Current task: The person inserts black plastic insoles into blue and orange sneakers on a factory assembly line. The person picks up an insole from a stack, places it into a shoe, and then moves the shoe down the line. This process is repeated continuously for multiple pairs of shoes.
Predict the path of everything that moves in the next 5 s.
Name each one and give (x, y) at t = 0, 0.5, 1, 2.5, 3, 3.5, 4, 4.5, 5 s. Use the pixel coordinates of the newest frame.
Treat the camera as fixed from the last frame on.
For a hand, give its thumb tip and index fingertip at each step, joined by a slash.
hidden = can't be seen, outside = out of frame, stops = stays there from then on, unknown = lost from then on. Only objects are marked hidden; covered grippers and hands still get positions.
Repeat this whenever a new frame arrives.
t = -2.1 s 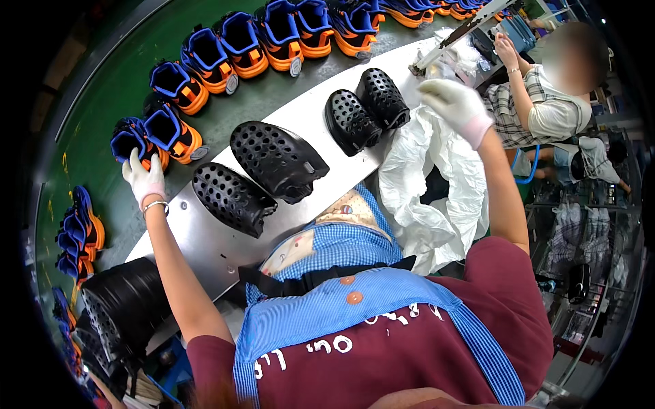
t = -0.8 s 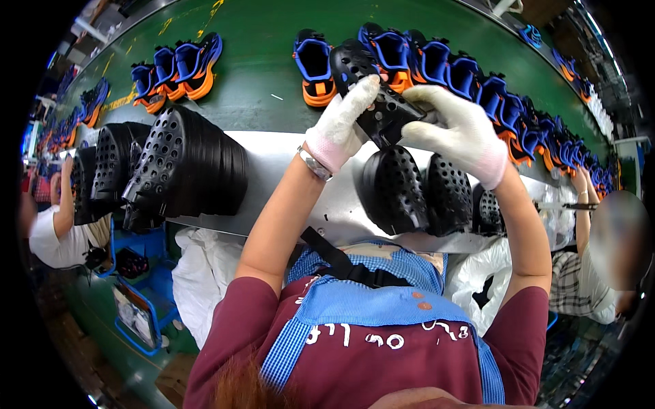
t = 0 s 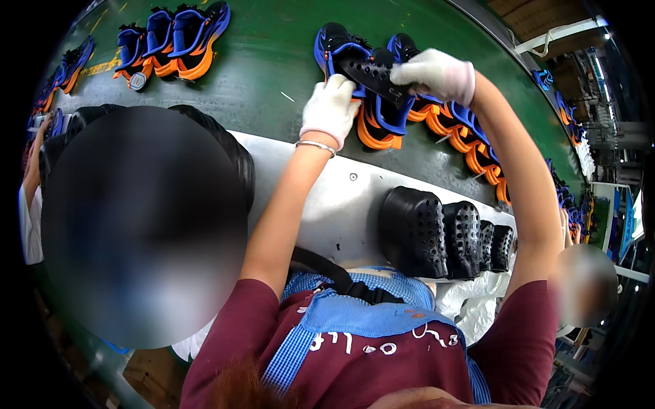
black perforated plastic insert: hidden hidden hidden (499, 243) (485, 207) (392, 138) (378, 113) (353, 76) hidden
blue and orange sneaker: (341, 61) (330, 56) (339, 61) (353, 62) (314, 63) stops
blue and orange sneaker: (382, 110) (382, 110) (382, 110) (382, 110) (382, 110) (382, 110) (360, 70) (348, 71) (339, 70)
left hand: (357, 101)/(353, 86) (360, 106)/(352, 104) (362, 99)/(349, 98) (370, 120)/(361, 90) (480, 156)/(473, 155) (386, 108)/(385, 106) (357, 116)/(344, 104) (366, 115)/(362, 100) (369, 115)/(353, 115)
right hand: (391, 74)/(413, 92) (340, 72)/(344, 70) (338, 67)/(351, 69) (494, 270)/(506, 263) (491, 255)/(512, 233) (403, 167)/(415, 162) (395, 118)/(414, 125) (362, 77)/(379, 81) (352, 82)/(350, 80)

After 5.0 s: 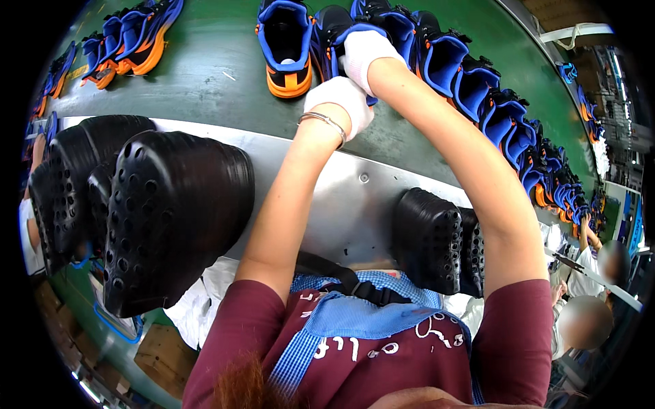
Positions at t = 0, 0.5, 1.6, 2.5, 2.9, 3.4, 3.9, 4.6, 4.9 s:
black perforated plastic insert: hidden hidden (517, 248) (512, 242) (513, 238) (533, 254) (451, 174) (402, 94) (360, 57)
blue and orange sneaker: (340, 49) (327, 37) (275, 28) stops
blue and orange sneaker: (389, 29) (389, 29) (419, 98) (427, 111) (420, 108) (422, 111) (396, 104) (353, 54) (346, 47)
left hand: (375, 104)/(355, 104) (344, 79)/(325, 66) (403, 108)/(382, 105) (389, 125)/(397, 96) (384, 124)/(394, 95) (388, 118)/(392, 88) (463, 176)/(465, 142) (385, 120)/(376, 92) (382, 112)/(369, 97)
right hand: (355, 65)/(352, 62) (380, 42)/(389, 39) (540, 248)/(542, 243) (500, 259)/(515, 252) (500, 249)/(515, 252) (513, 266)/(525, 270) (463, 233)/(481, 196) (428, 97)/(447, 109) (364, 71)/(378, 73)

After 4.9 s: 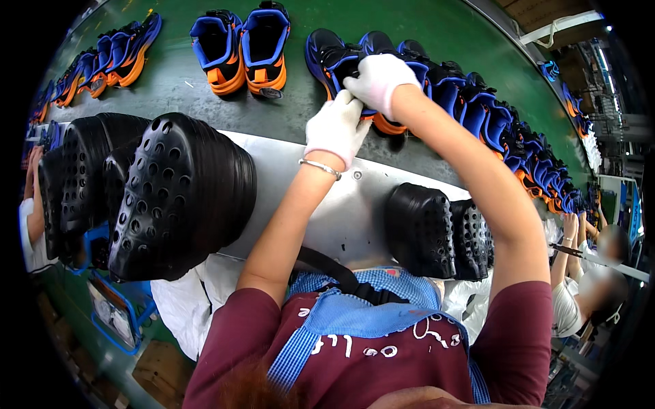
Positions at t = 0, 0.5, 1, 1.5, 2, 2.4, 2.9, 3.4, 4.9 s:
black perforated plastic insert: (490, 240) (490, 240) (490, 240) (490, 240) (492, 239) (492, 240) (489, 203) (405, 124) hidden
blue and orange sneaker: (336, 63) (328, 67) (332, 66) (271, 38) stops
blue and orange sneaker: (383, 77) (383, 77) (383, 77) (383, 77) (350, 67) (353, 68) (352, 63) (352, 63) (345, 57)
left hand: (370, 120)/(358, 107) (368, 117)/(356, 117) (366, 114)/(348, 111) (380, 97)/(366, 68) (369, 108)/(362, 78) (363, 107)/(348, 75) (486, 151)/(487, 150) (397, 80)/(397, 84) (370, 104)/(353, 94)
right hand: (352, 84)/(365, 85) (340, 80)/(344, 80) (338, 74)/(348, 73) (541, 217)/(539, 210) (487, 255)/(502, 241) (481, 260)/(495, 247) (490, 247)/(515, 213) (419, 156)/(433, 149) (373, 76)/(378, 75)

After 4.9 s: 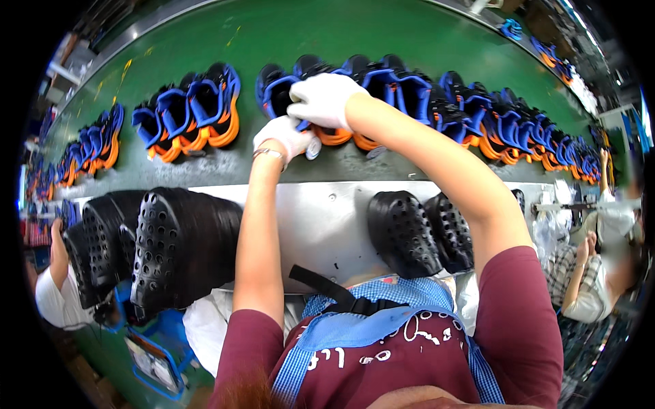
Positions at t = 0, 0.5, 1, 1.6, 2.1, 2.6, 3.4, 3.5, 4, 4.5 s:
black perforated plastic insert: (511, 211) (511, 211) (511, 213) (446, 169) (338, 133) (314, 101) hidden hidden hidden hidden
blue and orange sneaker: (279, 99) (258, 101) stops
blue and orange sneaker: (323, 97) (330, 100) (311, 97) (308, 95) (308, 95) (304, 94) (296, 99) (295, 99) (281, 97) (281, 97)
blue and orange sneaker: (375, 90) (375, 90) (375, 90) (375, 90) (375, 90) (375, 90) (375, 90) (375, 90) (346, 96) (323, 104)
blue and orange sneaker: (411, 97) (411, 97) (411, 97) (411, 97) (411, 97) (411, 97) (411, 97) (411, 97) (383, 92) hidden
left hand: (314, 133)/(300, 129) (317, 125)/(321, 103) (326, 119)/(309, 110) (426, 169)/(428, 129) (333, 121)/(346, 124) (327, 133)/(321, 122) (324, 132)/(313, 134) (323, 129)/(314, 132) (347, 131)/(331, 114) (360, 156)/(350, 147)
right hand: (296, 111)/(306, 107) (541, 209)/(541, 204) (507, 230)/(519, 224) (471, 218)/(490, 187) (358, 156)/(383, 153) (315, 89)/(342, 83) (302, 100)/(306, 99) (300, 97)/(302, 96) (379, 133)/(389, 121) (396, 134)/(405, 127)

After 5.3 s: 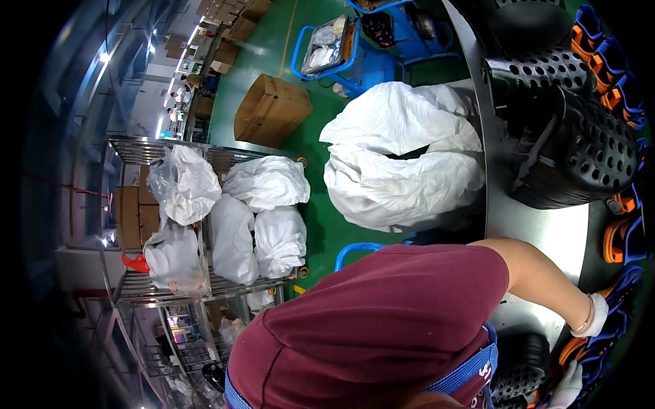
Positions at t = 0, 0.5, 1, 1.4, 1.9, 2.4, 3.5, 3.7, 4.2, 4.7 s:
black perforated plastic insert: hidden hidden outside (472, 405) (467, 408) outside (622, 266) (644, 240) hidden hidden
blue and orange sneaker: (617, 291) (619, 294) (624, 264) (630, 242) (625, 232) hidden (643, 218) (644, 217) (637, 209) (634, 211)
left hand: (575, 329)/(577, 326) (578, 327)/(581, 324) (603, 274)/(612, 262) (608, 253)/(617, 241) (608, 235)/(623, 221) unknown

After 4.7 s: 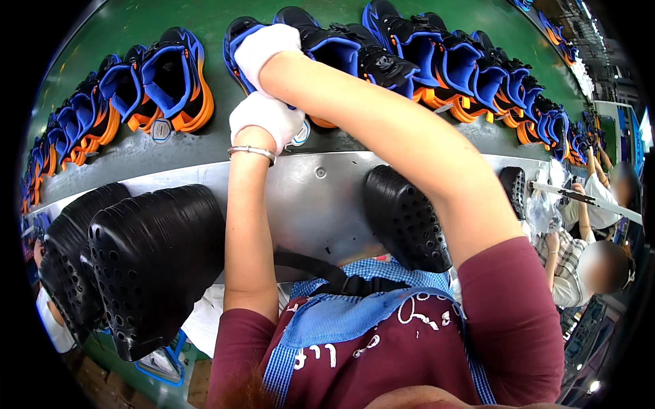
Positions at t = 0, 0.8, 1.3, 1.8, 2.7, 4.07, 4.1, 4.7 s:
black perforated plastic insert: (506, 186) (506, 186) (506, 186) (506, 186) (521, 189) hidden hidden hidden
blue and orange sneaker: (254, 63) (229, 76) stops
blue and orange sneaker: (322, 56) (337, 64) (368, 73) (390, 81) (408, 102) (355, 90) (358, 88) (339, 70)
blue and orange sneaker: (387, 67) (374, 80) (388, 69) (405, 77) stops
blue and orange sneaker: (407, 46) (389, 38) (412, 51) (440, 65) (440, 65) hidden hidden hidden
left hand: (297, 105)/(287, 106) (390, 127)/(374, 92) (400, 107)/(383, 89) (406, 109)/(398, 89) (477, 151)/(459, 107) (368, 47)/(350, 41) (368, 48)/(352, 41) (384, 124)/(366, 121)
right hand: (259, 70)/(252, 61) (405, 98)/(404, 68) (441, 99)/(441, 80) (525, 187)/(530, 179) (517, 220)/(537, 200) (360, 71)/(366, 70) (353, 70)/(354, 64) (337, 67)/(345, 66)

